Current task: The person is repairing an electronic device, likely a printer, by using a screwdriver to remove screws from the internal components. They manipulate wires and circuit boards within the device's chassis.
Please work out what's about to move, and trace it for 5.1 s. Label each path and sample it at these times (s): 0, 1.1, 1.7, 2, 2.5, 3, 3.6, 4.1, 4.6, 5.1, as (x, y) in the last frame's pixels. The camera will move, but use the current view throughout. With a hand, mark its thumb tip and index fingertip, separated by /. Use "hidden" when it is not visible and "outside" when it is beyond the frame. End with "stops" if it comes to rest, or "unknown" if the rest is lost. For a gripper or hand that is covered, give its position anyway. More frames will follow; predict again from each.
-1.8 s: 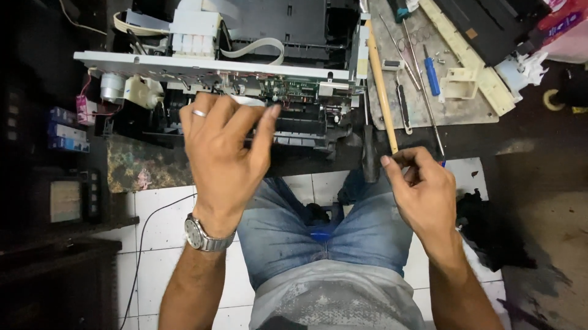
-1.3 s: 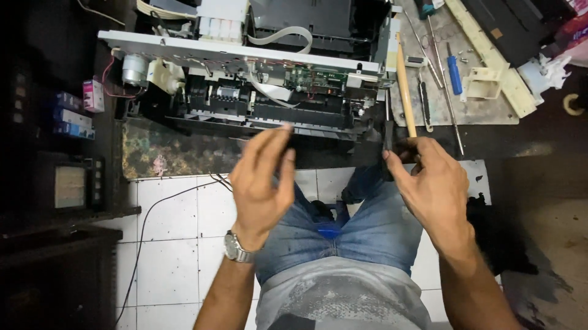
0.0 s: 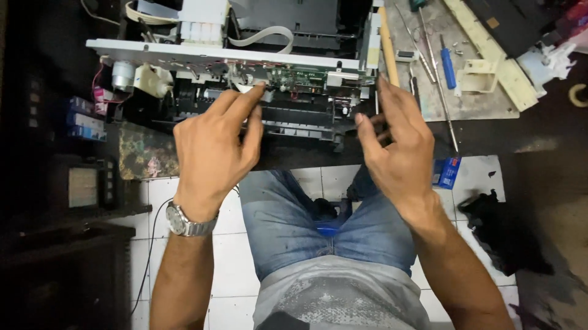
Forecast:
long black-handled screwdriver: (378, 112) (378, 112) (374, 122) (390, 130) (314, 201) (296, 199) (295, 195) (288, 197) (290, 194) (280, 192)
left hand: (255, 105)/(263, 84) (263, 75)/(254, 85) (258, 74)/(254, 83) (269, 83)/(263, 88) (279, 100)/(281, 103) (301, 106)/(276, 118) (302, 103)/(287, 111) (300, 101)/(286, 110) (300, 105)/(278, 122) (299, 104)/(274, 120)
right hand: (358, 116)/(382, 75) (388, 111)/(406, 114) (364, 133)/(398, 131) (392, 141)/(406, 124) (312, 258)/(305, 240) (294, 240)/(287, 228) (290, 236)/(283, 223) (286, 229)/(277, 221) (277, 228)/(286, 221) (270, 232)/(257, 214)

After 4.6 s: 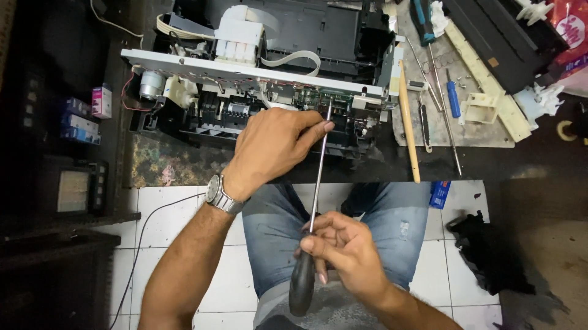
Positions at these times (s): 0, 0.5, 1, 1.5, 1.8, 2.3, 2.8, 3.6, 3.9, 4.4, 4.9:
long black-handled screwdriver: (314, 209) (305, 206) (322, 212) (320, 208) (319, 210) (313, 214) (317, 214) (317, 218) (316, 221) (316, 223) (464, 214)
left hand: (330, 125)/(305, 139) (329, 124)/(302, 138) (335, 125)/(310, 144) (342, 126)/(316, 144) (338, 129)/(317, 138) (340, 135)/(315, 140) (339, 126)/(315, 141) (336, 117)/(317, 131) (322, 102)/(306, 129) (330, 100)/(335, 106) (414, 72)/(425, 55)
right hand: (301, 242)/(308, 235) (296, 246)/(280, 227) (322, 206)/(299, 213) (322, 208)/(312, 209) (323, 202)/(311, 206) (319, 196)/(309, 200) (319, 194)/(311, 199) (316, 198)/(311, 206) (315, 207)/(312, 216) (315, 214)/(310, 222) (462, 221)/(449, 219)

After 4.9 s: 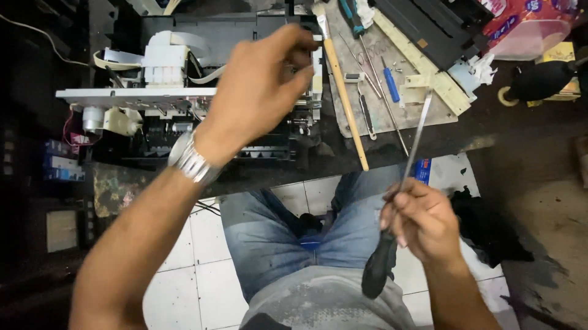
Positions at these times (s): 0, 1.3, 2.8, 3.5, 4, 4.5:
long black-handled screwdriver: (401, 192) (357, 141) (331, 145) stops
green circuit board with metal shield: (271, 106) (271, 106) (258, 108) (251, 110) (261, 108) (327, 40)
left hand: (310, 68)/(315, 50) (276, 67)/(260, 71) (230, 120)/(224, 122) (209, 104)/(206, 103) (220, 100)/(215, 107) (194, 104)/(201, 105)
right hand: (396, 199)/(386, 199) (349, 130)/(360, 115) (285, 121)/(281, 100) (273, 118)/(284, 97) (271, 115)/(279, 96) (338, 59)/(350, 55)

